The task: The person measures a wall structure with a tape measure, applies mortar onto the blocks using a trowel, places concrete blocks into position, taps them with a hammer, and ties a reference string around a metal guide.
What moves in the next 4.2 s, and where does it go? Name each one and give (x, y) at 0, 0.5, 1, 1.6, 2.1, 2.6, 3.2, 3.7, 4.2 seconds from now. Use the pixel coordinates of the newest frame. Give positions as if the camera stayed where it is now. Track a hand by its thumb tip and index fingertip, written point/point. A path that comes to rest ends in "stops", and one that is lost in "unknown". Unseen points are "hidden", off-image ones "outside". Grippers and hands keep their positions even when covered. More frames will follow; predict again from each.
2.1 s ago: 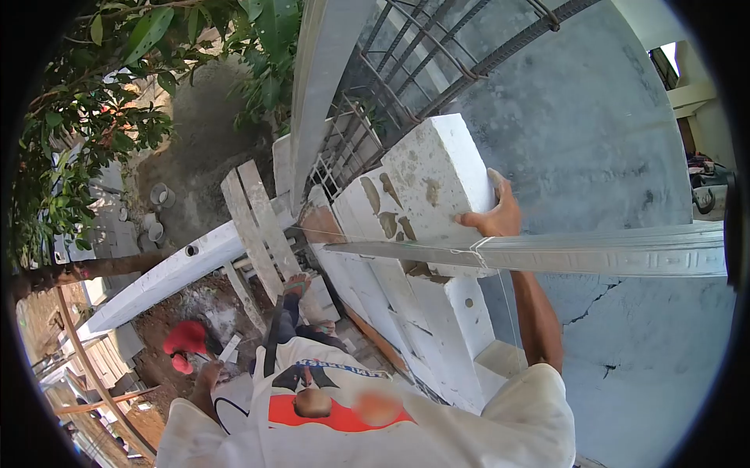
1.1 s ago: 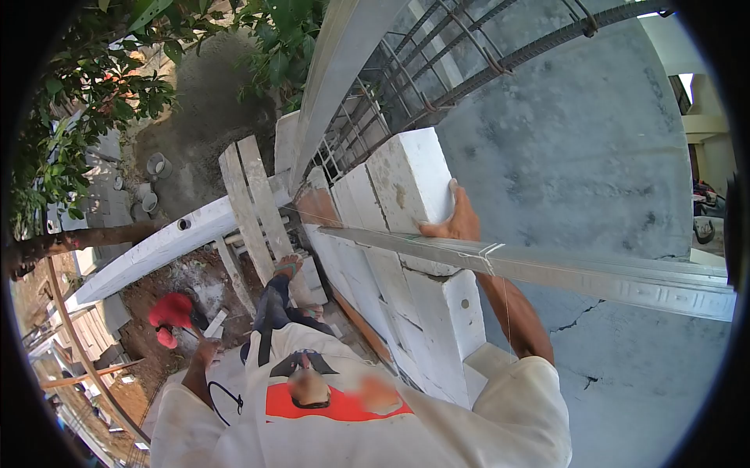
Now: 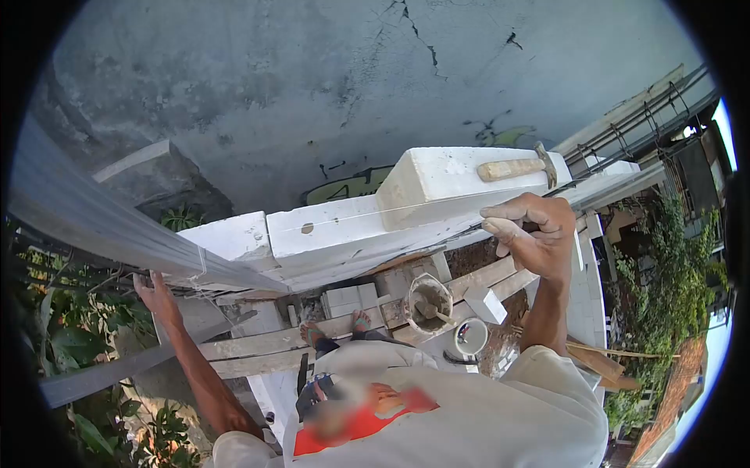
short white concrete block: (225, 242) (225, 242) (225, 242) (217, 249) (201, 256) (205, 255) (201, 255) (215, 244) (216, 252)
claw hammer with wooden handle: (521, 167) (521, 167) (523, 171) (553, 277) (315, 265) (278, 242) (278, 244) (278, 224) (269, 225)
left hand: (153, 269)/(138, 274) (167, 279)/(158, 278) (178, 296)/(161, 281) (216, 277)/(211, 218) (212, 268)/(220, 233) (206, 264)/(213, 225) (212, 267)/(220, 233) (220, 215)/(216, 227) (222, 216)/(209, 234)
right hand: (492, 225)/(491, 217) (569, 177)/(567, 168) (535, 147)/(526, 162) (519, 297)/(524, 261) (321, 294)/(318, 258) (292, 268)/(269, 237) (301, 267)/(273, 236) (300, 257)/(285, 216) (308, 253)/(273, 221)

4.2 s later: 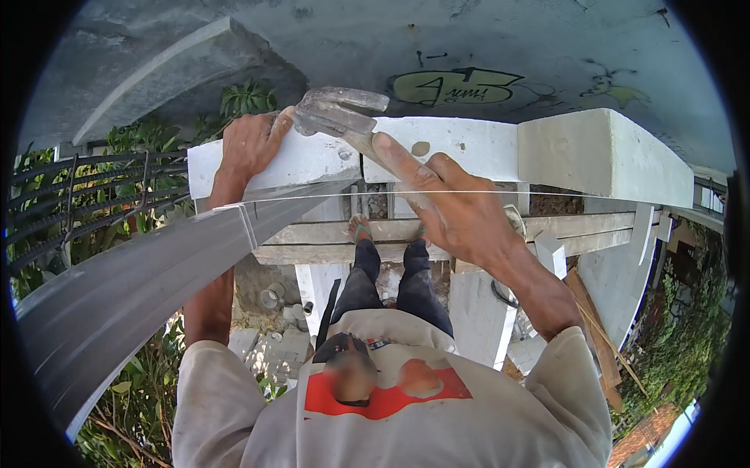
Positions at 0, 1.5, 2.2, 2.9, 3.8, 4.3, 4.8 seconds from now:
short white concrete block: (279, 161) (254, 169) (226, 177) (246, 160) (246, 160) (243, 161) (251, 167)
claw hammer with wooden handle: (369, 143) (420, 207) (314, 64) (307, 110) (315, 99) (319, 66) (353, 85)
left hand: (293, 113)/(272, 133) (245, 149)/(247, 136) (207, 209)/(180, 206) (236, 184)/(232, 133) (235, 185)/(232, 134) (229, 183)/(229, 135) (236, 183)/(234, 136)
right hand: (425, 200)/(384, 150) (415, 257)/(436, 194) (334, 81)/(333, 34) (319, 120)/(312, 103) (333, 102)/(318, 91) (345, 88)/(331, 56) (367, 169)/(373, 108)

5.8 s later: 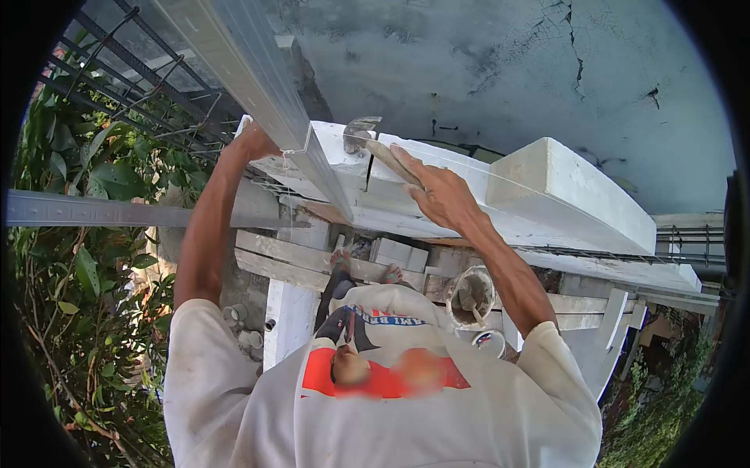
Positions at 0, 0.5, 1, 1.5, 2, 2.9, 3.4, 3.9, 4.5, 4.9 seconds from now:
claw hammer with wooden handle: (386, 156) (447, 294) (450, 309) (456, 275) (628, 252) hidden hidden hidden hidden hidden
mortar-coated bucket: (471, 296) (471, 296) (471, 296) (471, 296) (471, 296) (471, 296) (472, 297) (476, 312) (477, 315) (470, 321)
mortar trowel: (472, 304) (472, 304) (472, 304) (472, 304) (472, 304) (476, 304) (453, 304) (430, 310) (437, 297) (447, 317)
left hand: (284, 147)/(294, 122) (313, 268)/(311, 269) (333, 311)/(318, 318) (352, 270)/(347, 259) (339, 269)/(332, 268) (423, 277)/(418, 273) (478, 269)/(471, 272) (488, 299)/(482, 300) (490, 300)/(486, 300) (487, 305)/(484, 305)
right hand: (415, 194)/(400, 147) (443, 308)/(445, 298) (449, 325)/(455, 319) (448, 296)/(454, 291) (619, 266)/(633, 263) (502, 307)/(502, 306) (473, 314)/(474, 315) (453, 318)/(452, 319) (453, 315)/(459, 316) (459, 330)/(462, 330)

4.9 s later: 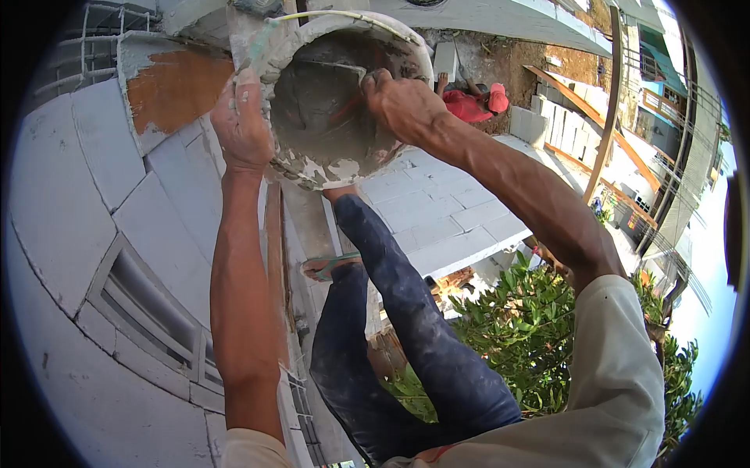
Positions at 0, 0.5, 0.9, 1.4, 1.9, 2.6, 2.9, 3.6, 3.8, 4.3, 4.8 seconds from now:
mortar-coated bucket: (340, 99) (330, 98) (341, 107) (324, 112) (331, 111) (337, 122) (327, 108) (344, 94) (351, 90) (356, 90) (358, 91)
mortar trowel: (346, 73) (323, 73) (416, 101) (307, 172) (369, 80) (296, 138) (299, 105) (348, 59) (347, 122) (338, 70) (341, 126)
left hand: (248, 78)/(261, 68) (222, 64)/(239, 65) (307, 85)/(305, 78) (235, 127)/(230, 112) (255, 102)/(265, 103) (233, 104)/(249, 114) (204, 97)/(226, 109) (285, 32)/(288, 41) (287, 29)/(289, 36) (304, 33)/(303, 40) (307, 38)/(306, 54)
right hand: (382, 103)/(377, 84) (355, 114)/(354, 99) (437, 110)/(447, 97) (319, 186)/(318, 207) (380, 132)/(387, 115) (319, 136)/(301, 154) (326, 122)/(305, 135) (382, 117)/(379, 85) (393, 155)/(385, 128) (371, 130)/(373, 98) (381, 160)/(379, 136)

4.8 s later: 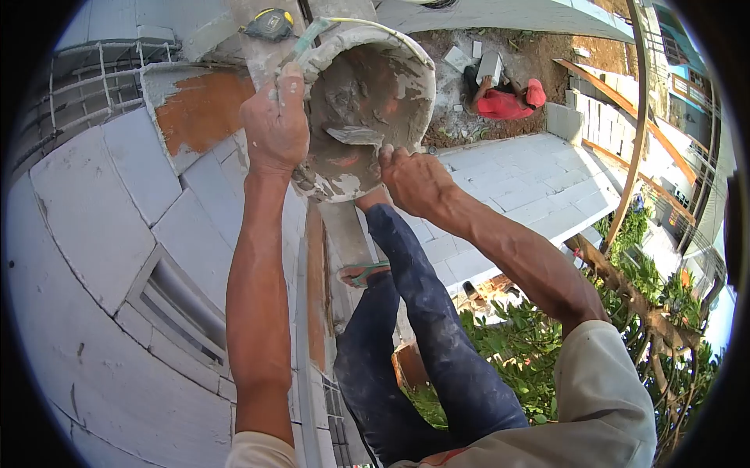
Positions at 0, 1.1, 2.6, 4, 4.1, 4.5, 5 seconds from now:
mortar-coated bucket: (357, 111) (341, 120) hidden outside outside outside outside
mortar trowel: (363, 138) (365, 92) outside outside outside outside outside
left hand: (298, 70)/(305, 81) (277, 96)/(289, 102) unknown
right hand: (398, 172)/(394, 148) (380, 145)/(388, 128) outside/(427, 464) outside outside outside outside

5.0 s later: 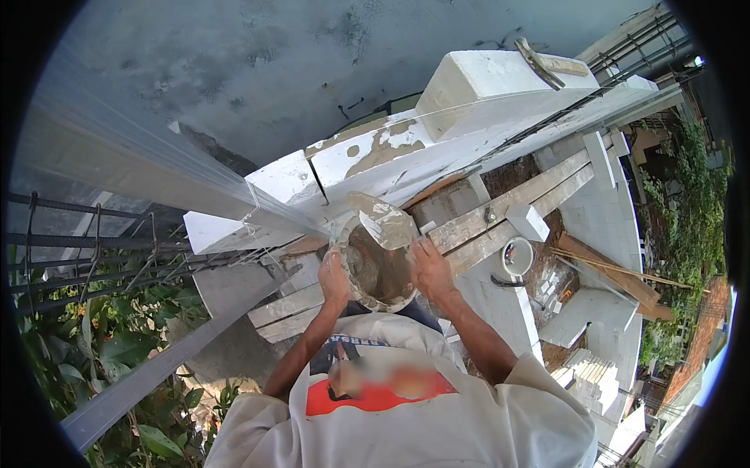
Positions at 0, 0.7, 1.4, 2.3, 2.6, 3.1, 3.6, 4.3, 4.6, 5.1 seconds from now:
mortar-coated bucket: (377, 260) (434, 244) (400, 249) (404, 239) (410, 240) (429, 239) (408, 234) (397, 246) stops
mortar trowel: (390, 227) (424, 260) (392, 206) (384, 171) (436, 209) (418, 249) (402, 259) (241, 174) (214, 204) (304, 175)
left hand: (335, 251)/(340, 250) (399, 221)/(395, 233) (341, 236)/(355, 242) (354, 245)/(363, 242) (359, 238)/(372, 240) (401, 219)/(396, 231) (353, 211)/(362, 227) (350, 246)/(361, 252) (354, 252)/(363, 253) (356, 243)/(362, 245)
right hand: (410, 264)/(413, 238) (432, 287)/(434, 278) (429, 237)/(425, 240) (431, 182)/(405, 159) (472, 238)/(467, 220) (435, 280)/(434, 269) (416, 292)/(418, 275) (289, 177)/(293, 179) (256, 198)/(250, 185) (350, 175)/(342, 165)

